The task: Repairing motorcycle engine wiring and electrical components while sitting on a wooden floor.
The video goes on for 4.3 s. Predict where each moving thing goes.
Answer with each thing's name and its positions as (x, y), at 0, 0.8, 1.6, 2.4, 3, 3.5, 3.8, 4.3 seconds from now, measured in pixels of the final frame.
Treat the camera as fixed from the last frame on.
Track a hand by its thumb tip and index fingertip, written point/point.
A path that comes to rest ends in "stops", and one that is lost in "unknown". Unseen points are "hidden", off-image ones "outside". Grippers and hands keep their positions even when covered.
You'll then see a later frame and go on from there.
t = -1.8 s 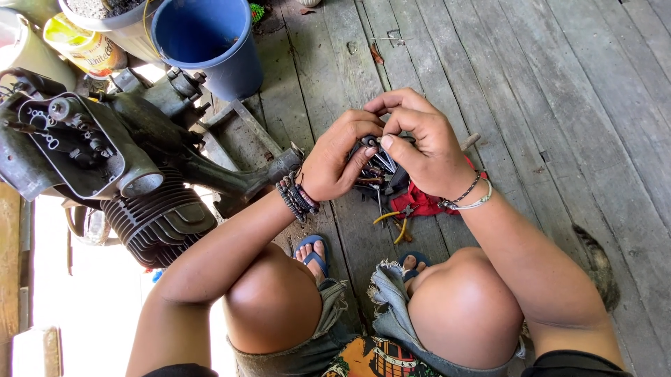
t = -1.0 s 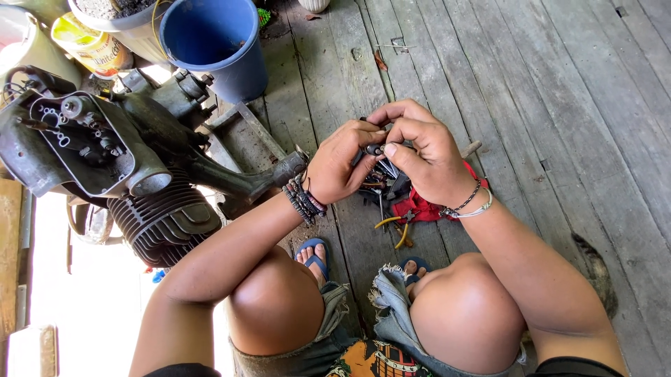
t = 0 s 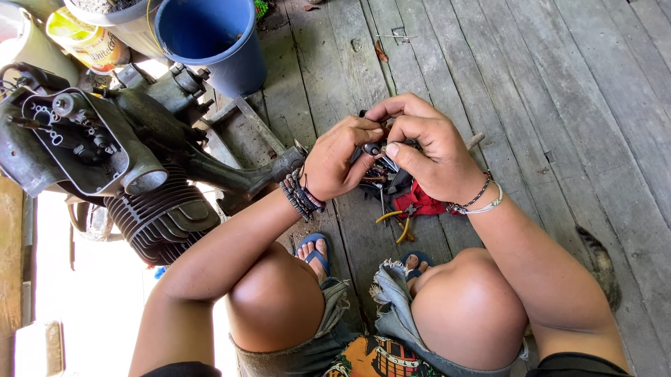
small black cylindrical connector with metal tip: (372, 149) (368, 138) (369, 136) stops
left hand: (379, 149)/(380, 135) (367, 144)/(384, 130) (367, 141)/(380, 132) (370, 135)/(381, 125) (370, 135)/(384, 123) (372, 136)/(384, 123) (368, 136)/(384, 122) (366, 136)/(385, 125)
right hand: (387, 147)/(396, 160) (382, 134)/(383, 143) (379, 132)/(380, 143) (379, 129)/(377, 142) (382, 128)/(382, 140) stops

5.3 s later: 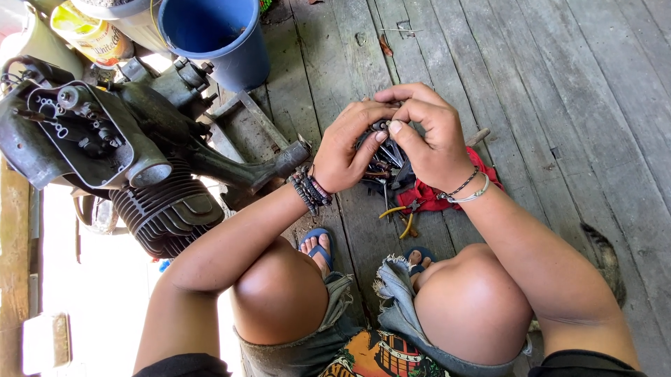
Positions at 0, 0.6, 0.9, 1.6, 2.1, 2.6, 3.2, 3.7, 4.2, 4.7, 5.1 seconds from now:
right hand: (392, 120)/(393, 136) (392, 128)/(396, 140) (390, 128)/(396, 137) (392, 128)/(396, 141) (389, 134)/(393, 145) (387, 124)/(388, 136) stops

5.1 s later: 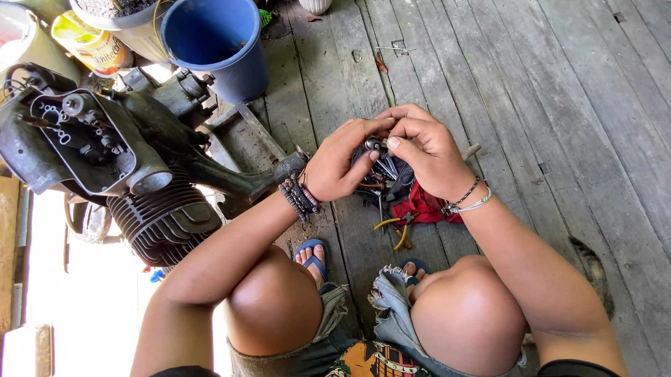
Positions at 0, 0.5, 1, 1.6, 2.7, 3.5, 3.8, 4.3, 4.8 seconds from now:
left hand: (377, 151)/(392, 124) (374, 148)/(376, 131) (372, 149)/(377, 135) (375, 150)/(380, 139) (378, 154)/(383, 140) (373, 154)/(379, 140) (366, 155)/(375, 142) (372, 152)/(380, 140) (369, 148)/(382, 137)

